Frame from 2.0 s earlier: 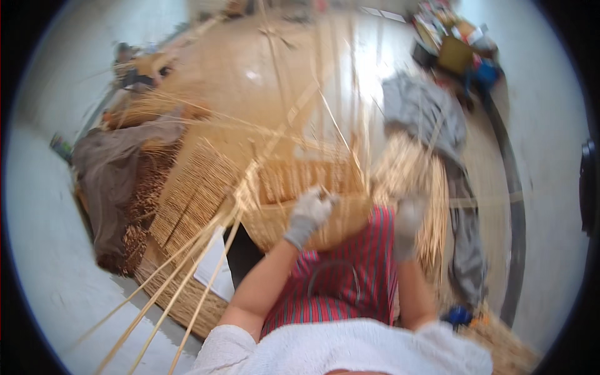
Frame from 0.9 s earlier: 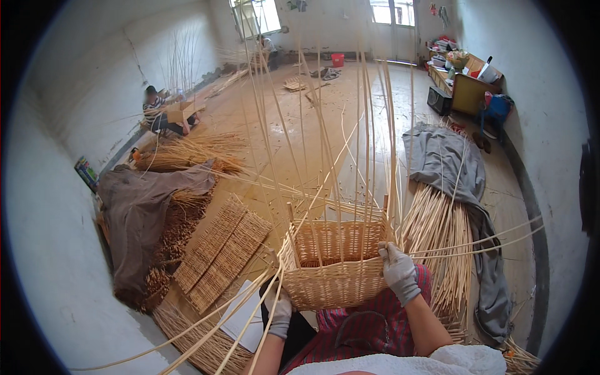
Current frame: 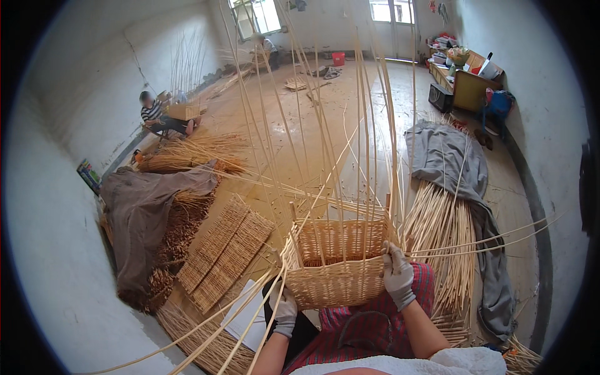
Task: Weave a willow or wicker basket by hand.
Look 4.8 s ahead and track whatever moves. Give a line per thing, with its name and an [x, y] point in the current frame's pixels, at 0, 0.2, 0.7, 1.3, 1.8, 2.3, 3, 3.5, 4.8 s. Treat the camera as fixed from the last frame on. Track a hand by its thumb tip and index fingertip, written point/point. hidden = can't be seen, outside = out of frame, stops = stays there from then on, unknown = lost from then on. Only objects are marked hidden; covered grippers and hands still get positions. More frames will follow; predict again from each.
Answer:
left hand: [282, 290]/[282, 283] [281, 291]/[282, 285] [286, 285]/[283, 280] [278, 296]/[276, 283] [270, 289]/[276, 279] [314, 255]/[315, 258] [351, 249]/[350, 253] [346, 248]/[346, 252] [376, 243]/[379, 244]
right hand: [387, 255]/[388, 244] [387, 257]/[387, 245] [383, 257]/[389, 240] [270, 343]/[250, 333] [360, 239]/[360, 232] [323, 222]/[323, 194] [373, 216]/[381, 190] [339, 230]/[364, 196] [435, 220]/[436, 218]

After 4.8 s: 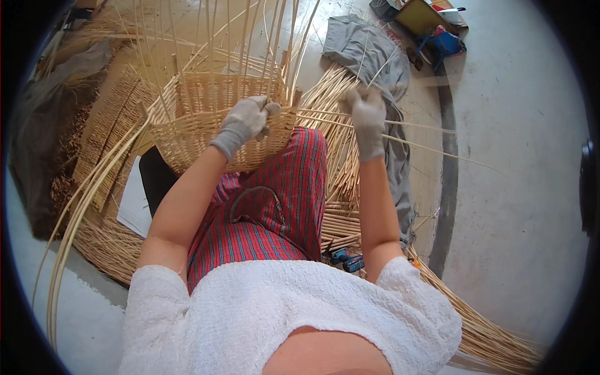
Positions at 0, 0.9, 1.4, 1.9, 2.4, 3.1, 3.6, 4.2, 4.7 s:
partly woven wicker basket: [223, 122] [230, 116] [229, 117] [225, 115] [236, 115] [226, 122] [221, 116] [230, 119] [227, 115]
left hand: [271, 100]/[274, 103] [146, 155]/[147, 149] [143, 103]/[157, 92] [190, 123]/[171, 103] [184, 116]/[168, 109] [219, 106]/[218, 108] [231, 102]/[222, 105] [260, 104]/[249, 112] [261, 108]/[254, 104]
right hand: [347, 88]/[348, 87] [162, 205]/[146, 191] [240, 118]/[230, 119] [249, 106]/[246, 98] [182, 36]/[180, 9] [241, 59]/[246, 33] [304, 114]/[295, 105] [314, 76]/[318, 60] [290, 105]/[293, 99]

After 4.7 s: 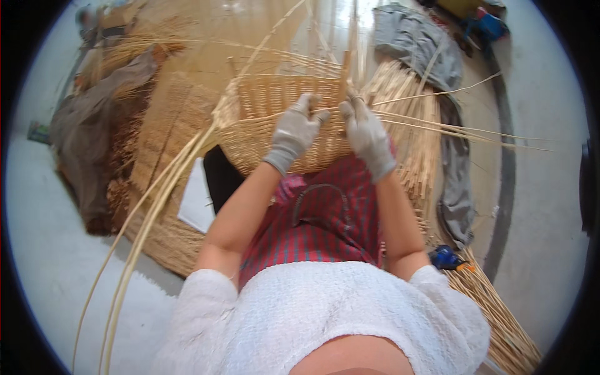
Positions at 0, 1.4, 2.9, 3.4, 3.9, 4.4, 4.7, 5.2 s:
left hand: [318, 114]/[311, 111] [227, 149]/[212, 128] [261, 103]/[252, 111] [295, 103]/[290, 102] [295, 83]/[287, 69] [337, 101]/[326, 103] [350, 128]/[344, 97] [323, 80]/[320, 65]
right hand: [346, 110]/[348, 103] [166, 50]/[179, 20] [319, 106]/[313, 105] [316, 53]/[319, 32] [384, 112]/[377, 105] [407, 53]/[402, 51] [402, 109]/[399, 93] [340, 102]/[357, 98]

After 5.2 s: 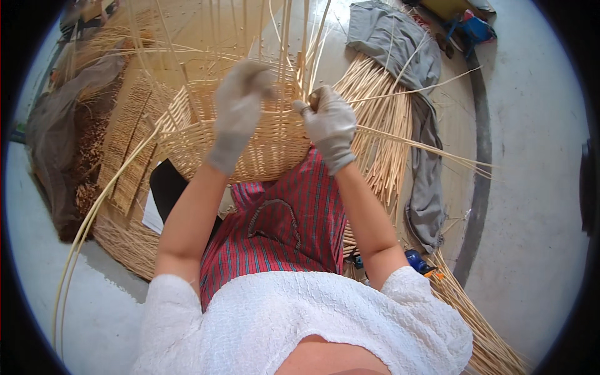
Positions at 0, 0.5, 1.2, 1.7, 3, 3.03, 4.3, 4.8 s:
partly woven wicker basket: [239, 129] [250, 133] [242, 141] [234, 141] [240, 138] [242, 137] [238, 140] [247, 141]
left hand: [277, 86]/[276, 67] [195, 159]/[176, 146] [166, 157]/[148, 131] [185, 145]/[179, 136] [231, 126]/[230, 127] [231, 125]/[230, 126] [276, 120]/[267, 116] [178, 156]/[177, 142]
right hand: [299, 107]/[319, 103] [330, 110]/[341, 110] [186, 274]/[192, 259] [252, 130]/[248, 124] [236, 77]/[227, 51] [238, 79]/[230, 51] [345, 148]/[342, 137] [126, 212]/[90, 213]

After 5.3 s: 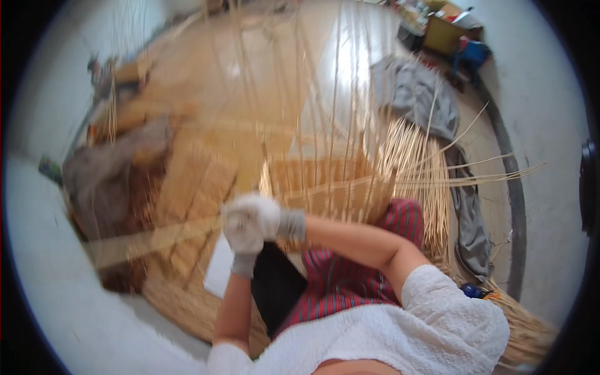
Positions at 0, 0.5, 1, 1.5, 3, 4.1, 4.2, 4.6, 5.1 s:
partly woven wicker basket: [326, 195] [327, 198] [327, 194] [321, 191] [316, 203] [326, 201] [316, 202] [323, 202] [326, 203]
left hand: [250, 200]/[248, 189] [261, 215]/[258, 209] [245, 212]/[248, 209] [246, 213]/[242, 209] [272, 197]/[267, 185] [298, 149]/[282, 142] [320, 174]/[316, 171] [328, 168]/[324, 171] [372, 191]/[380, 165]
right hand: [239, 226]/[229, 211] [236, 254]/[244, 250] [192, 237]/[204, 225] [181, 199]/[172, 202] [350, 179]/[349, 177] [385, 173]/[384, 169] [377, 178]/[378, 174] [399, 164]/[394, 158] [406, 155]/[410, 149]

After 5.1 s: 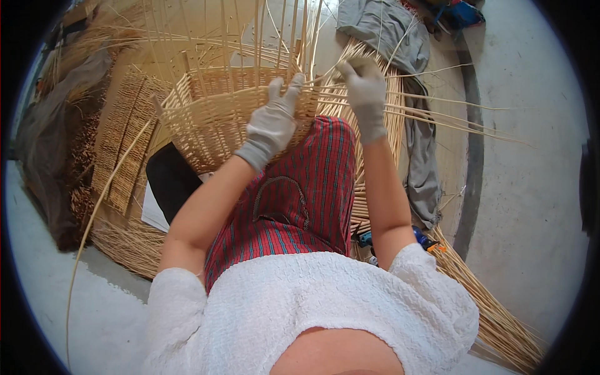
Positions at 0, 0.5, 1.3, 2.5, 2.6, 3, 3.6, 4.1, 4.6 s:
partly woven wicker basket: [239, 114] [241, 102] [237, 104] [241, 108] [240, 111] [234, 106] [227, 112] [242, 110] [233, 115]
left hand: [295, 102]/[305, 72] [232, 127]/[229, 107] [154, 86]/[179, 96] [191, 99]/[183, 98] [190, 101]/[179, 102] [148, 70]/[151, 66] [217, 85]/[211, 79] [272, 79]/[267, 87] [273, 89]/[261, 84]
right hand: [341, 64]/[348, 60] [331, 71]/[332, 53] [155, 200]/[162, 187] [249, 89]/[246, 77] [251, 92]/[245, 88] [283, 76]/[276, 76] [297, 88]/[295, 77] [292, 14]/outside [289, 83]/[284, 78]

